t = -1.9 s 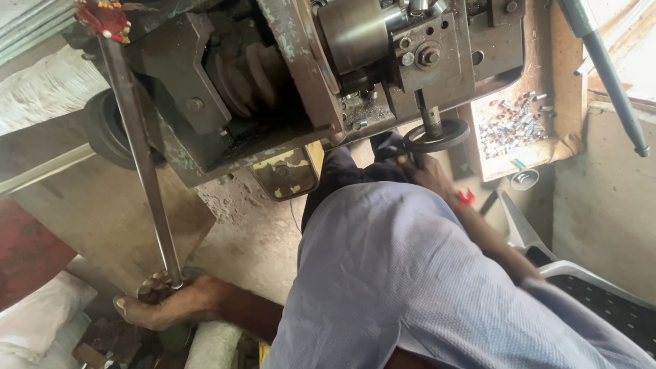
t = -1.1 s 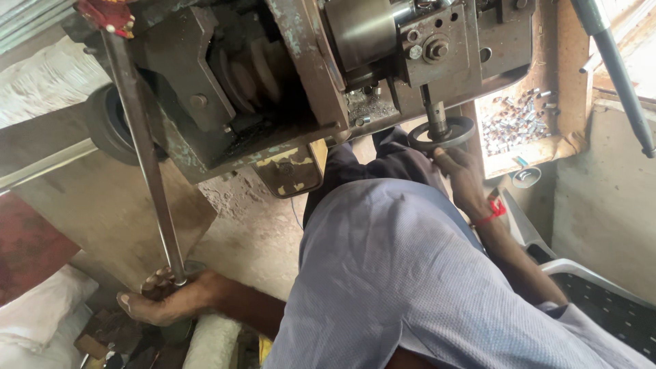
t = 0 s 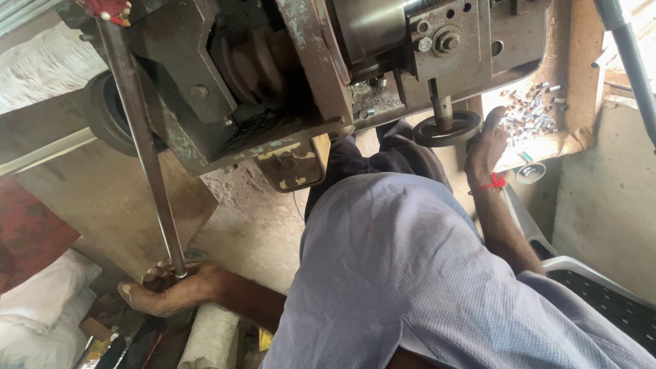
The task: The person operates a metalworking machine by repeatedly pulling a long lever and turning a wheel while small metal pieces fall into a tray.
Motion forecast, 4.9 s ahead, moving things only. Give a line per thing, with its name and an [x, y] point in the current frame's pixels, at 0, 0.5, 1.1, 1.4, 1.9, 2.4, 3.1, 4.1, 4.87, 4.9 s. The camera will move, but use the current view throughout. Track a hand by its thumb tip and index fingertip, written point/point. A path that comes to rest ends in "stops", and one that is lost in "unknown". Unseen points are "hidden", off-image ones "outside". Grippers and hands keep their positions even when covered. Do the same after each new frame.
left hand: [144, 281]/[125, 278] [126, 292]/[124, 274] [129, 299]/[118, 272] [149, 295]/[139, 272] [120, 290]/[114, 275] [118, 291]/[116, 274] [123, 288]/[120, 274] [119, 289]/[116, 275] stops
right hand: [505, 111]/[475, 145] [496, 109]/[468, 135] [423, 157]/[421, 158] [444, 135]/[441, 123] [433, 133]/[434, 125] [498, 112]/[464, 136] [411, 144]/[417, 140] [457, 139]/[450, 133] [498, 111]/[467, 140] [498, 111]/[467, 140]

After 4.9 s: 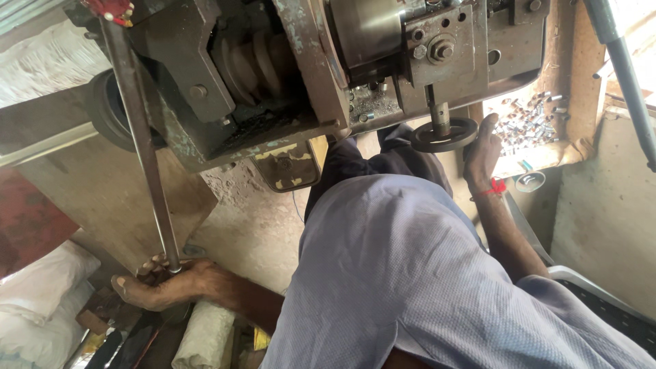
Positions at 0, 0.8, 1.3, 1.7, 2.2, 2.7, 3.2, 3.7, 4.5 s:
left hand: [119, 284]/[113, 270] [123, 284]/[117, 271] [116, 285]/[114, 269] [115, 283]/[113, 269] [118, 282]/[115, 267] [120, 281]/[118, 268] [131, 284]/[128, 267] [117, 282]/[117, 267] [119, 282]/[114, 268]
right hand: [497, 117]/[466, 145] [422, 164]/[416, 155] [432, 151]/[431, 140] [445, 142]/[435, 148] [497, 118]/[466, 148] [412, 145]/[415, 144] [428, 141]/[430, 133] [454, 136]/[450, 131] [501, 117]/[472, 147]

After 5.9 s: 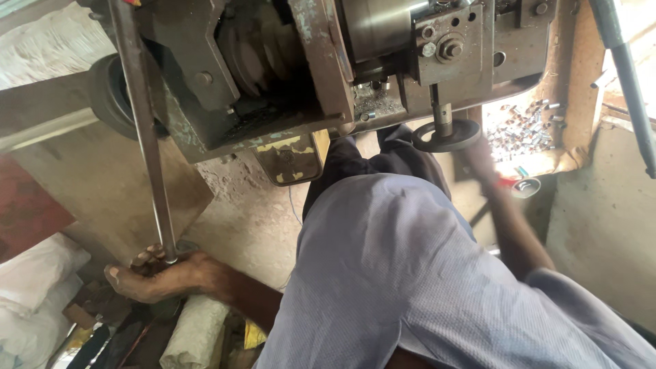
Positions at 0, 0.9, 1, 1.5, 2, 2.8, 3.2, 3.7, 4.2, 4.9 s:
right hand: [450, 140]/[451, 131] [501, 115]/[469, 145] [476, 131]/[455, 139] [433, 166]/[430, 164] [424, 156]/[421, 146] [503, 119]/[465, 140] [452, 139]/[445, 142] [428, 162]/[420, 165] [438, 157]/[431, 154] [501, 118]/[462, 127]

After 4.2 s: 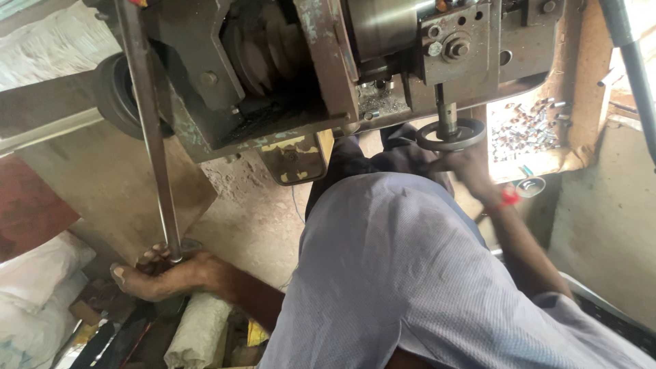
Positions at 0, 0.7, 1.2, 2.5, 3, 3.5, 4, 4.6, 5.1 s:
left hand: [119, 275]/[119, 260] [120, 274]/[117, 260] [123, 274]/[120, 259] [117, 274]/[120, 258] [123, 276]/[121, 259] [124, 276]/[120, 259] [138, 274]/[138, 259] [120, 273]/[122, 257] [124, 274]/[129, 255]
right hand: [442, 157]/[436, 153] [506, 119]/[467, 127] [432, 143]/[427, 142] [426, 147]/[426, 140] [508, 119]/[469, 136] [416, 134]/[424, 126] [438, 138]/[444, 130] [427, 141]/[432, 133] [510, 119]/[472, 140]

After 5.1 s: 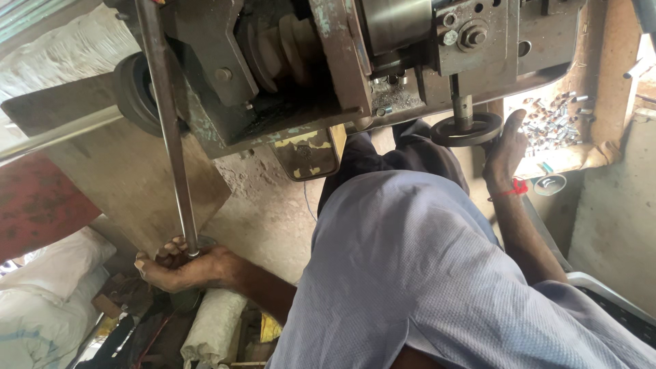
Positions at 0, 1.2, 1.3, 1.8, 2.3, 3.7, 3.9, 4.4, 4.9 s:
right hand: [526, 114]/[486, 136] [459, 130]/[458, 127] [454, 130]/[453, 127] [434, 152]/[437, 144] [526, 113]/[485, 126] [454, 155]/[443, 142] [459, 136]/[453, 128] [526, 113]/[483, 122] [506, 118]/[479, 134]

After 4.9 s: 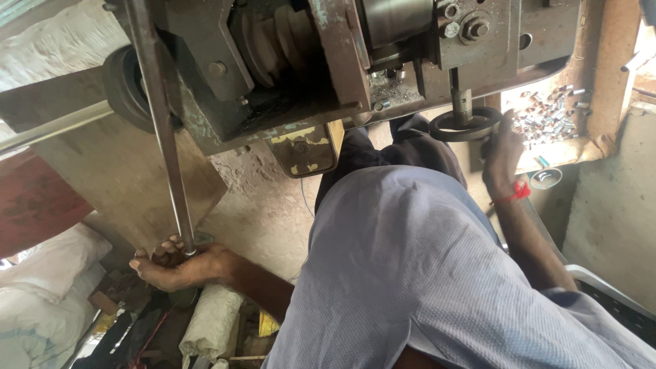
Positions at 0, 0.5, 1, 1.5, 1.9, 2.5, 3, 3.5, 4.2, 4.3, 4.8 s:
right hand: [505, 112]/[478, 128] [475, 147]/[465, 151] [445, 148]/[445, 137] [464, 129]/[461, 132] [523, 107]/[483, 117] [437, 131]/[435, 124] [453, 132]/[453, 126] [464, 135]/[457, 123] [526, 103]/[482, 119] [525, 102]/[483, 119] [477, 125]/[470, 121]

